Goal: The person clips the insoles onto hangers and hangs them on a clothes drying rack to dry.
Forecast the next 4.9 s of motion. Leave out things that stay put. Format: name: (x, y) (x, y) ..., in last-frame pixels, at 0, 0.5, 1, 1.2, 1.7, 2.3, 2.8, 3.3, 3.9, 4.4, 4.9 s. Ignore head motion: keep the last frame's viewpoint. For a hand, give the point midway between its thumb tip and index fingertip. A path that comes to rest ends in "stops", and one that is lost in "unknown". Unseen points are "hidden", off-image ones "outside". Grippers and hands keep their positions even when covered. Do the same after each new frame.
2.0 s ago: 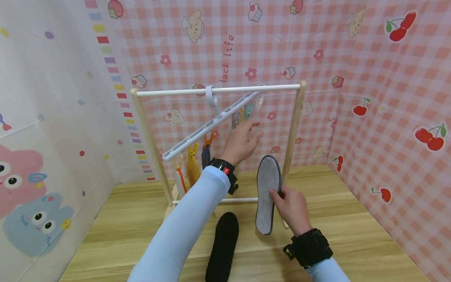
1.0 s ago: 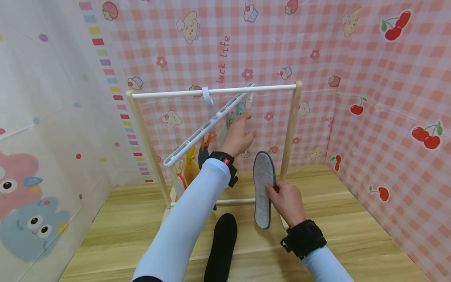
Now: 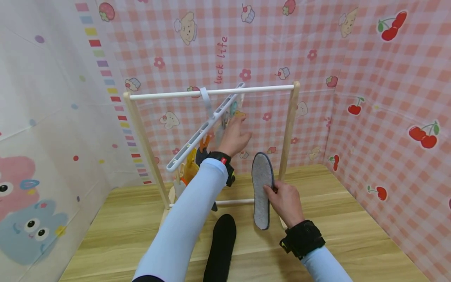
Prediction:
pale blue hanger with colorful clips: (211, 123) (211, 123) (210, 123) (210, 123) (209, 122) (202, 123) stops
left hand: (247, 124) (244, 122) (241, 121) (239, 120) (234, 119) (225, 120) (225, 119) (236, 118) (237, 116) (238, 113) (234, 114)

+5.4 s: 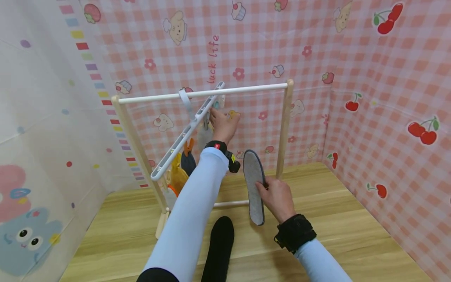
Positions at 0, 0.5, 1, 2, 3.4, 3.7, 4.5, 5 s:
gray insole with dark edging: (254, 187) (254, 187) (253, 188) (253, 188) (253, 185) (253, 185) (252, 182) (253, 177)
left hand: (223, 110) (221, 109) (225, 109) (235, 115) (244, 126) (243, 128) (241, 128) (237, 130)

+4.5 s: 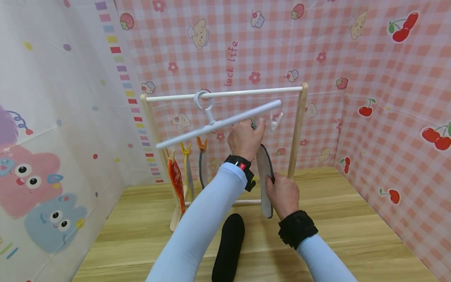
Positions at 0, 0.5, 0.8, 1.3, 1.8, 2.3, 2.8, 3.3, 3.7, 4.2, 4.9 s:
gray insole with dark edging: (265, 180) (265, 176) (265, 173) (263, 167) (261, 165) (225, 148) stops
left hand: (256, 128) (253, 129) (252, 130) (256, 131) (257, 130) (257, 129) (257, 130) (254, 133) (251, 140) (242, 159) (234, 183)
right hand: (266, 178) (267, 174) (265, 173) (262, 170) (260, 172) (261, 176) (261, 180) (262, 185) (261, 192) (261, 204) (260, 211)

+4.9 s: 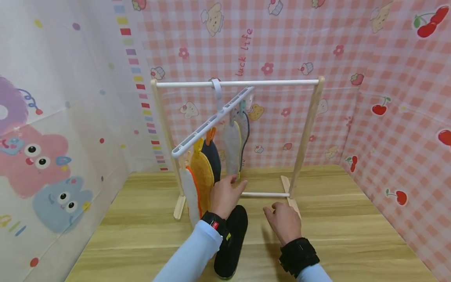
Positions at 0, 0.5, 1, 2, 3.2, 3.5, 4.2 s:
left hand: (241, 176) (235, 188) (232, 195) (230, 216) (233, 225) stops
right hand: (265, 205) (263, 208) (263, 210) stops

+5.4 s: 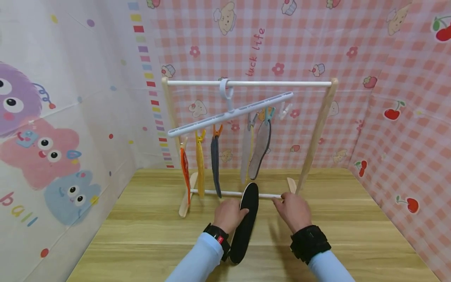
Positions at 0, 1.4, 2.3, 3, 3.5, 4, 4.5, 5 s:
black insole with pale underside: (245, 223) (255, 191) (264, 172) (267, 163) (271, 160) (270, 158) stops
left hand: (242, 209) (250, 188) (257, 173) (261, 167) (264, 164) stops
right hand: (274, 196) (282, 156) (280, 136) (279, 119) (279, 110) (279, 105) (277, 106) (275, 106)

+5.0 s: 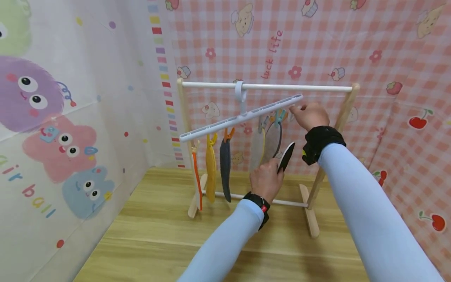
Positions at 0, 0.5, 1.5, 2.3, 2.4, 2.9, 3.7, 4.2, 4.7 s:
black insole with pale underside: (284, 161) (286, 159) (288, 153) (291, 150) (292, 150) (293, 150) (293, 149) (293, 148) (287, 144)
left hand: (276, 166) (278, 167) (280, 163) (283, 163) (283, 163) (284, 154) (290, 165) (289, 166) (285, 166)
right hand: (291, 110) (296, 117) (298, 122) (299, 125) (300, 126) (299, 127) (299, 126) (297, 129) (295, 132)

